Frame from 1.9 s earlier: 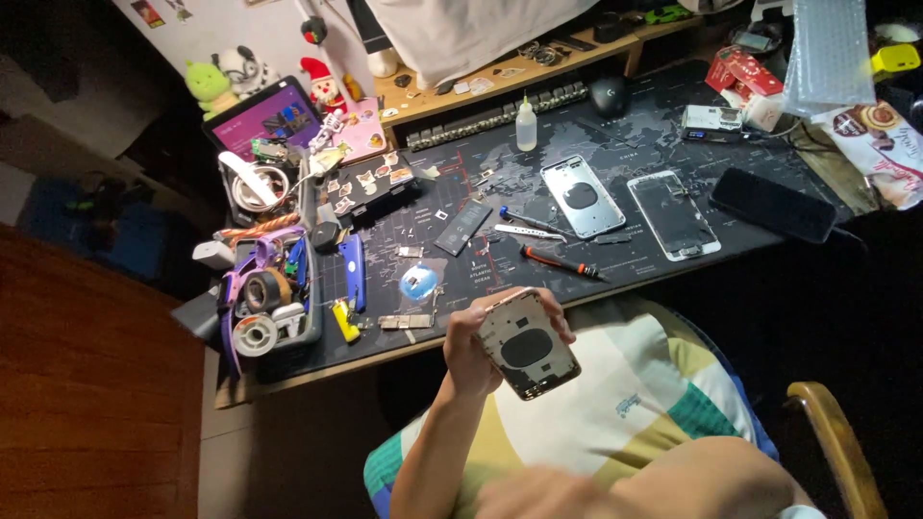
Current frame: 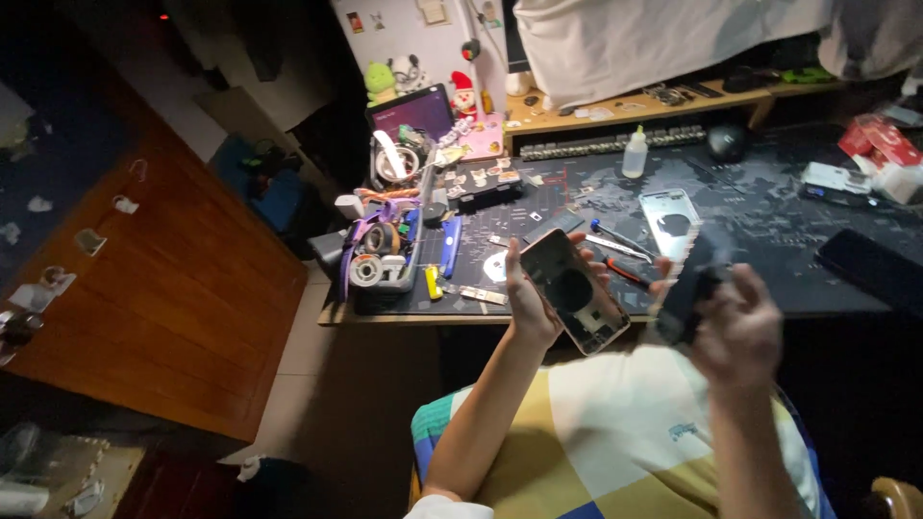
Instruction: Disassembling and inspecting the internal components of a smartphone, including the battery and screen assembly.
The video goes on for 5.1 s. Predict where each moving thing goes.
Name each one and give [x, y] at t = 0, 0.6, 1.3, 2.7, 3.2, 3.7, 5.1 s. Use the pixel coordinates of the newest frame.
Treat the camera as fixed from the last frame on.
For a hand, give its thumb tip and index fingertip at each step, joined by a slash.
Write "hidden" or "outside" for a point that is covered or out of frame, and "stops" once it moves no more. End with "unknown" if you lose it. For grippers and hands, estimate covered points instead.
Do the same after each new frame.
white phone screen assembly: [689, 285] [676, 296] [586, 281] [595, 254] [591, 254] [599, 248] [629, 258]
left hand: [514, 239]/[584, 236] [511, 243]/[579, 233] [514, 258]/[580, 227] [543, 243]/[564, 216] [539, 252]/[552, 217] [570, 253]/[560, 210] [595, 254]/[610, 247]
right hand: [740, 268]/[696, 244] [709, 289]/[663, 258] [563, 305]/[577, 253] [585, 307]/[580, 254] [587, 309]/[579, 257] [598, 302]/[586, 258] [619, 292]/[607, 247]

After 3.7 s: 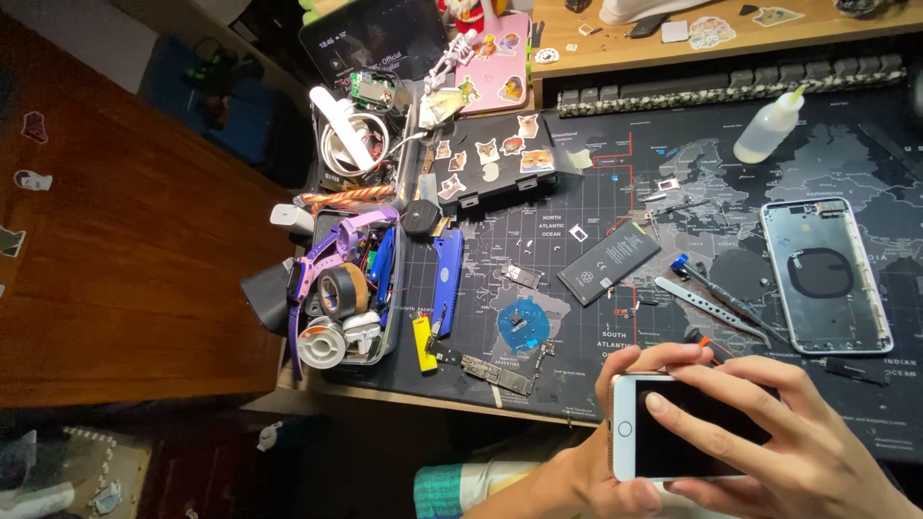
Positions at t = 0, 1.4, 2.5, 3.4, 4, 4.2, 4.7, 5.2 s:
rose gold phone back housing: hidden hidden [765, 426] [730, 443] [738, 442] [720, 424] hidden hidden
white phone screen assembly: [695, 428] [746, 436] [760, 466] [722, 464] [732, 464] [713, 447] [764, 423] [763, 424]
left hand: [647, 493]/[628, 356] [687, 440]/[707, 385] [683, 462]/[701, 485] [602, 428]/[625, 415] [611, 430]/[620, 420] [608, 423]/[613, 425] [691, 445]/[682, 433] [691, 446]/[694, 427]
right hand: [674, 482]/[663, 407] [715, 478]/[705, 402] [716, 513]/[706, 439] outside/[865, 493] outside/[868, 485] [875, 482]/[849, 458] [869, 400]/[848, 390] [862, 400]/[842, 391]

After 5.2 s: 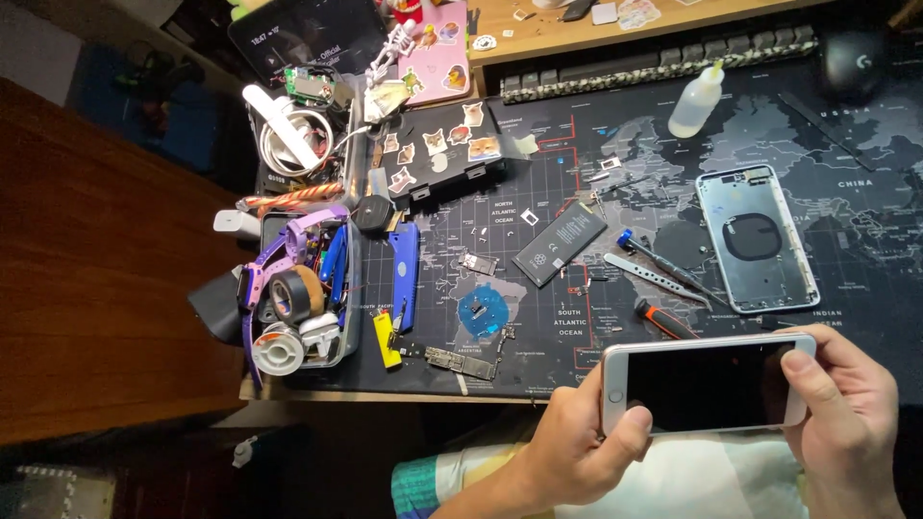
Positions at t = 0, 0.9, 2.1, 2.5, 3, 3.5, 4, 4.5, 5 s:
rose gold phone back housing: hidden [754, 436] [739, 452] [734, 442] hidden hidden hidden hidden [730, 407]
white phone screen assembly: [707, 386] [746, 454] [735, 466] [731, 456] [700, 407] [694, 395] [701, 394] [704, 394] [726, 415]
left hand: [640, 414]/[643, 396] [709, 492]/[688, 477] outside/[729, 498] [733, 517]/[701, 500] [661, 425]/[679, 449] [661, 409]/[701, 443] [687, 467]/[724, 451] [688, 470]/[715, 452] [704, 475]/[705, 480]
right hand: [792, 355]/[776, 348] [806, 455]/[799, 423] [761, 428]/[740, 400] [761, 410]/[736, 383] [725, 331]/[713, 308] [716, 315]/[705, 302] [723, 313]/[711, 300] [727, 314]/[716, 300] [758, 372]/[747, 339]

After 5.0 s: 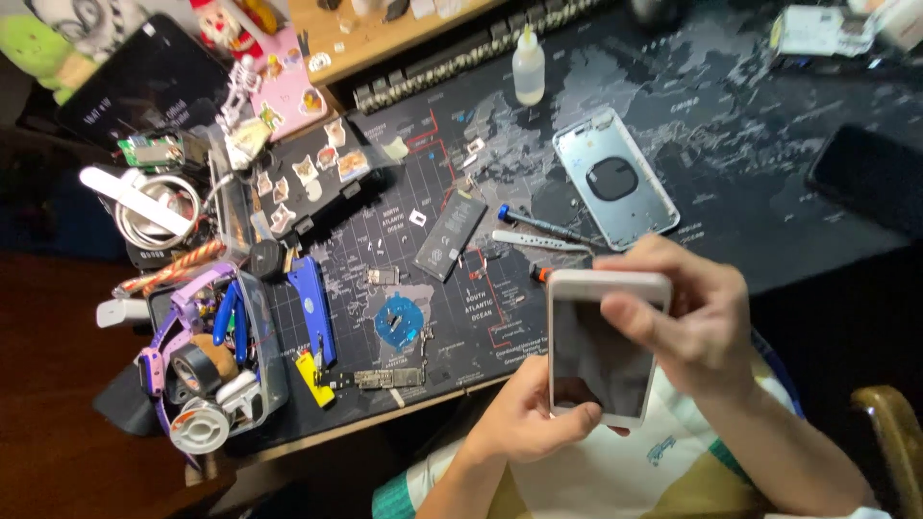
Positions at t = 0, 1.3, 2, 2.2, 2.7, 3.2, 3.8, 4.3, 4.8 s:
rose gold phone back housing: [606, 340] [619, 362] [586, 366] [577, 368] [569, 366] [579, 364] [592, 361] [600, 345] [600, 333]
white phone screen assembly: [604, 349] [619, 371] [590, 369] [571, 366] [564, 363] [567, 357] [592, 373] [601, 353] [601, 341]
left hand: [602, 409]/[613, 411] [621, 421]/[622, 410] [585, 408]/[592, 389] [563, 400]/[584, 385] [560, 408]/[580, 379] [576, 404]/[577, 369] [597, 400]/[575, 399] [604, 392]/[587, 394] [608, 381]/[598, 372]
right hand: [609, 303]/[600, 275] [650, 327]/[625, 297] [606, 301]/[611, 281] [577, 297]/[584, 264] [570, 286]/[570, 271] [581, 303]/[580, 262] [631, 359]/[625, 339] [632, 308]/[624, 299] [622, 289]/[621, 281]

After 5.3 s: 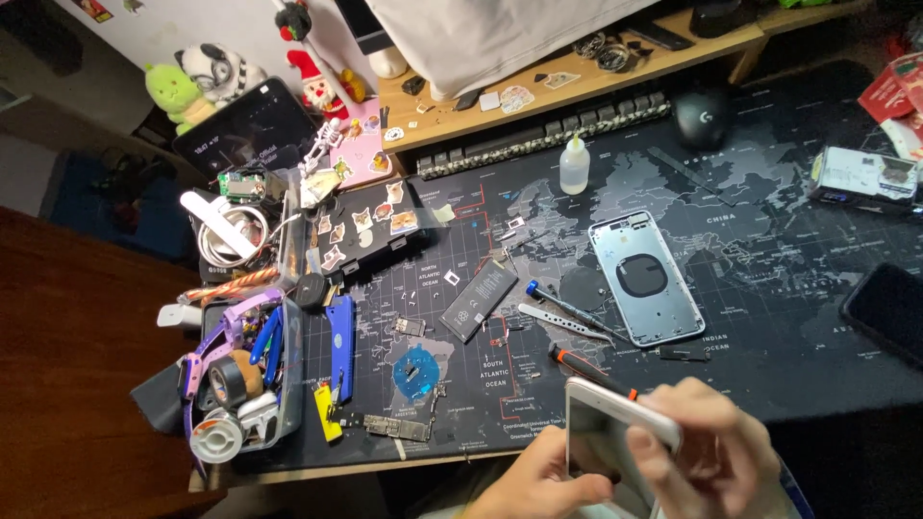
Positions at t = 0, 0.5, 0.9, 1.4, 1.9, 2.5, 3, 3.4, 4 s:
rose gold phone back housing: [613, 432] [587, 443] [600, 433] hidden hidden hidden hidden hidden [595, 398]
white phone screen assembly: [611, 441] [583, 445] [595, 438] [590, 394] stops
left hand: [606, 488]/[630, 466] [607, 509]/[619, 508] [598, 500]/[616, 464] [565, 447]/[602, 378] [571, 466]/[613, 389] [556, 461]/[623, 394] [573, 462]/[614, 399] [575, 460]/[616, 402] [562, 443]/[606, 401]
right hand: [634, 440]/[653, 425] [574, 454]/[606, 454] [610, 425]/[631, 423] [602, 329]/[609, 318] [599, 329]/[594, 315] [598, 329]/[591, 320] [601, 329]/[593, 321] [603, 331]/[601, 321] [612, 333]/[612, 329]

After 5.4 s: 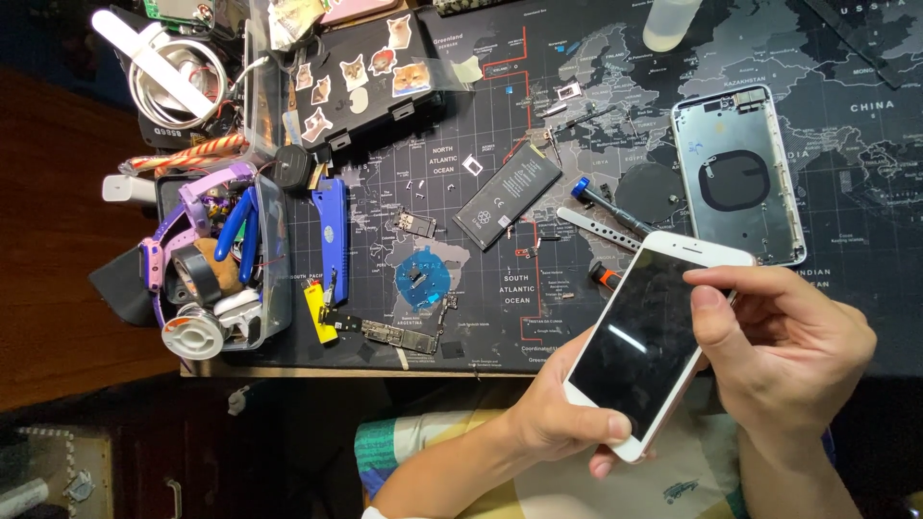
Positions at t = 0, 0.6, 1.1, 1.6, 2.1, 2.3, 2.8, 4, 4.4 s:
rose gold phone back housing: [658, 347] [644, 337] [644, 339] [645, 343] [643, 333] hidden hidden [673, 378] [692, 405]
white phone screen assembly: [653, 343] [640, 333] [639, 337] [641, 340] [639, 330] [638, 337] [648, 351] [672, 383] [692, 414]
left hand: [630, 426]/[660, 344] [611, 398]/[633, 357] [616, 406]/[634, 363] [620, 413]/[639, 360] [620, 412]/[636, 346] [626, 427]/[656, 346] [643, 443]/[656, 343] [667, 450]/[655, 414] [666, 454]/[661, 430]
right hand: [697, 281]/[696, 279] [616, 449]/[606, 420] [611, 470]/[615, 431] [609, 477]/[618, 442] [674, 477]/[665, 385] [701, 361]/[727, 225] [695, 356]/[761, 224] [781, 345]/[725, 310] [768, 400]/[759, 377]

